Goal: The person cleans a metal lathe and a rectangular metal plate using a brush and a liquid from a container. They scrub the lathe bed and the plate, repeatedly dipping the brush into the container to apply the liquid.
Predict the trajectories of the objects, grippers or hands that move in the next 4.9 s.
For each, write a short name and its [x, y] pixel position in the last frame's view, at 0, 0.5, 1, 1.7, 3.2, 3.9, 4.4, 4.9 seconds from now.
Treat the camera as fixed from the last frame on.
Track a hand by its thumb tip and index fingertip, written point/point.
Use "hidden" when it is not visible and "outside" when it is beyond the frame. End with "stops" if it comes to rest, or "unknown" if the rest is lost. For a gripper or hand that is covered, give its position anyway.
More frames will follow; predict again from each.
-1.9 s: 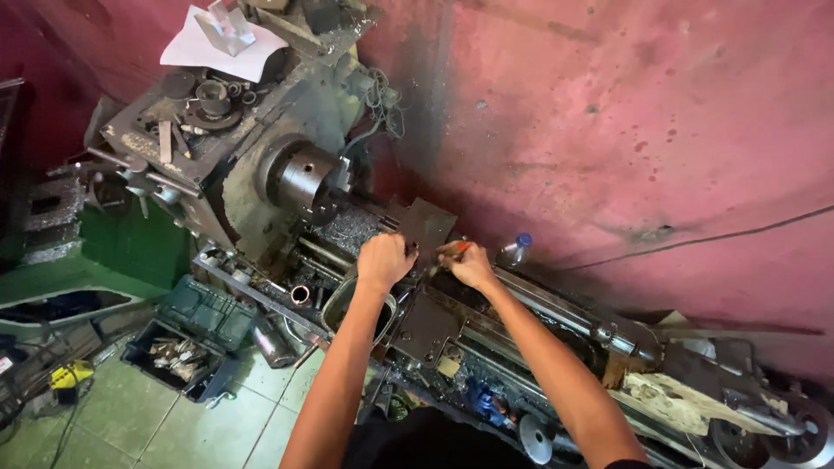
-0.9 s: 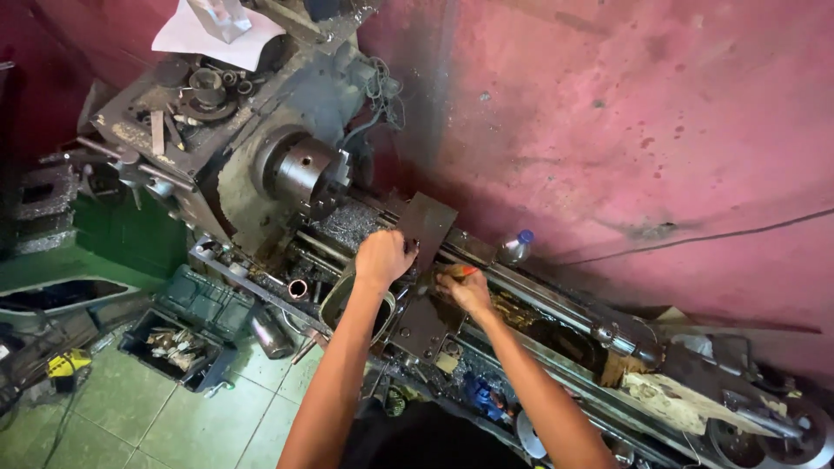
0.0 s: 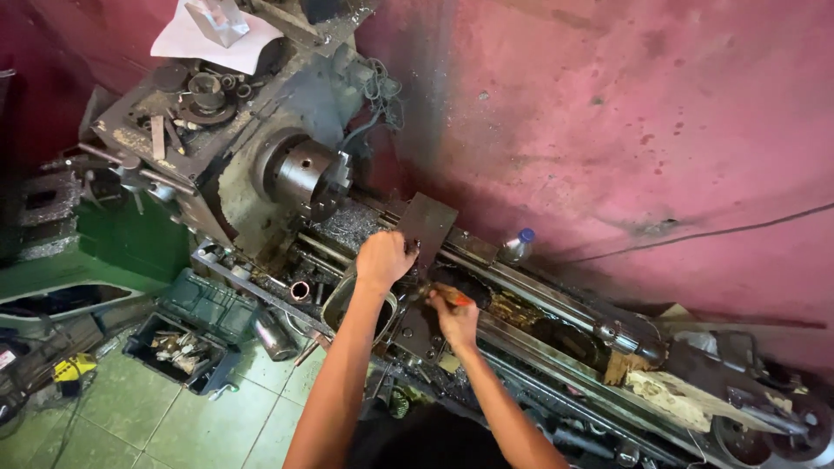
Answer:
small brush with orange-tipped handle: [448, 294] [446, 290] [441, 293] [450, 270] [457, 271] [457, 272] [459, 275] [452, 269]
right hand: [431, 295]/[430, 290] [428, 292]/[432, 287] [415, 297]/[419, 294] [440, 275]/[438, 267] [435, 278]/[444, 275] [437, 275]/[446, 274] [443, 282]/[451, 281] [433, 274]/[442, 276]

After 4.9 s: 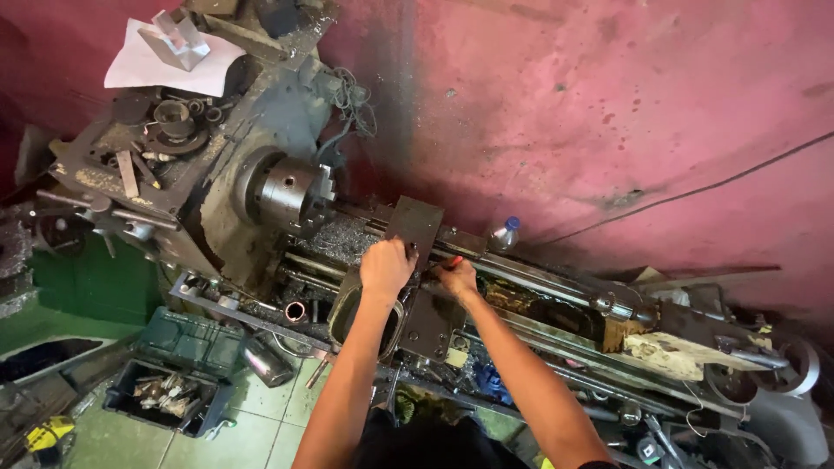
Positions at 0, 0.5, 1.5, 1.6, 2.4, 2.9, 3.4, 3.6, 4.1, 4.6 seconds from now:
small brush with orange-tipped handle: [448, 264] [465, 266] [458, 270] [454, 268] [450, 286] [459, 269] [449, 282] [457, 258] [451, 284] [445, 292]
right hand: [431, 271]/[439, 273] [454, 277]/[466, 275] [444, 280]/[456, 283] [449, 272]/[456, 279] [434, 290]/[437, 281] [441, 272]/[443, 263] [438, 294]/[435, 288] [443, 259]/[444, 252] [433, 294]/[433, 297] [429, 299]/[430, 289]

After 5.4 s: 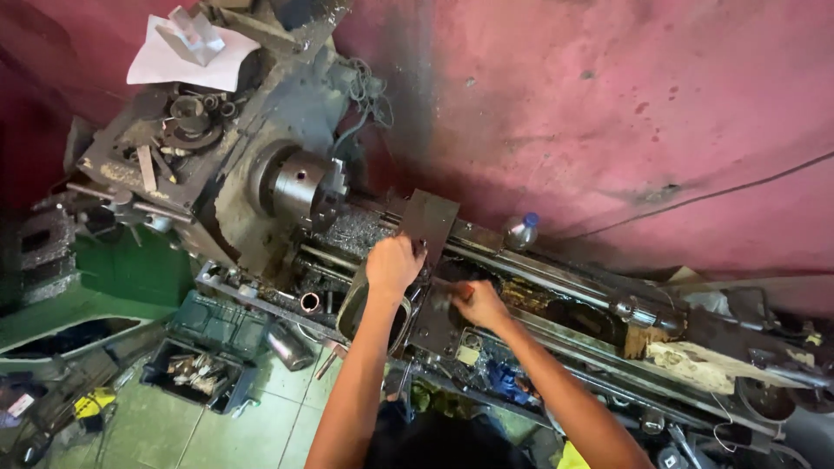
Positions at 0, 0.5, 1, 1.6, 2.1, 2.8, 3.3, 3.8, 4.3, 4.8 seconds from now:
small brush with orange-tipped handle: [453, 290] [457, 289] [453, 300] [468, 283] [451, 289] [484, 288] [501, 280] [498, 284] [467, 286] [466, 280]
right hand: [450, 301]/[454, 298] [450, 301]/[450, 297] [446, 312]/[449, 306] [465, 294]/[463, 290] [447, 296]/[445, 288] [476, 300]/[470, 293] [493, 291]/[490, 284] [489, 298]/[487, 286] [459, 291]/[462, 291] [458, 289]/[455, 280]

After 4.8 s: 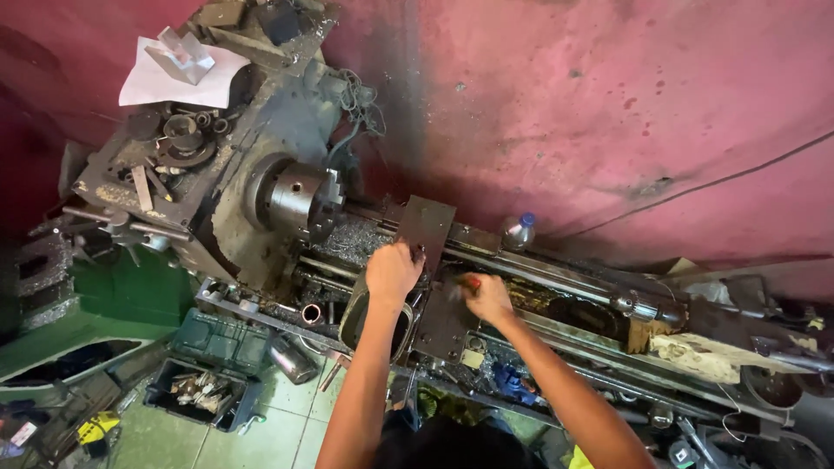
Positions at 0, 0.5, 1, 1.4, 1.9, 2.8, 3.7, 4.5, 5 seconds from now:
small brush with orange-tipped handle: [467, 283] [467, 317] [495, 291] [475, 310] [460, 337] [454, 293] [447, 301] [452, 232] [454, 233]
right hand: [459, 292]/[456, 283] [466, 326]/[466, 326] [467, 284]/[475, 297] [459, 309]/[469, 309] [448, 349]/[457, 335] [448, 303]/[447, 290] [448, 321]/[449, 318] [451, 239]/[446, 233] [443, 249]/[440, 241]

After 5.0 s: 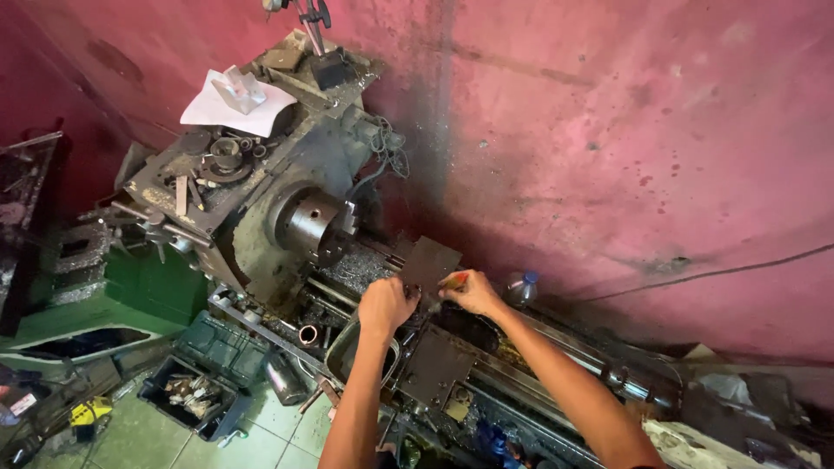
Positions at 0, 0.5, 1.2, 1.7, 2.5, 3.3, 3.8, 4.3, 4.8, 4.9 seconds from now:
small brush with orange-tipped handle: [452, 281] [453, 267] [444, 270] [441, 270] [428, 268] [433, 254] [425, 261] [422, 260] [414, 259] [414, 251]
right hand: [440, 295]/[438, 286] [454, 278]/[448, 271] [433, 284]/[433, 278] [440, 271]/[439, 274] [420, 281]/[420, 276] [433, 256]/[434, 256] [424, 264]/[423, 259] [419, 264]/[425, 261] [414, 262]/[422, 257] [416, 255]/[415, 252]

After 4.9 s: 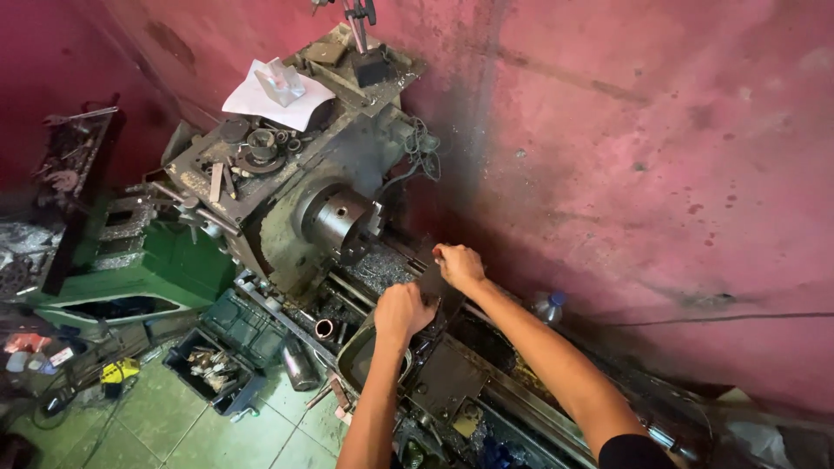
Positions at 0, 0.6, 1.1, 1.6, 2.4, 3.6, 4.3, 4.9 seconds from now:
small brush with orange-tipped handle: [437, 257] [426, 256] [426, 247] [443, 238] [451, 255] [506, 266] [483, 292] [494, 293]
right hand: [438, 260]/[437, 257] [426, 262]/[424, 258] [430, 252]/[428, 248] [443, 240]/[441, 238] [447, 256]/[455, 253] [503, 268]/[502, 264] [480, 291]/[478, 288] [497, 298]/[492, 292]

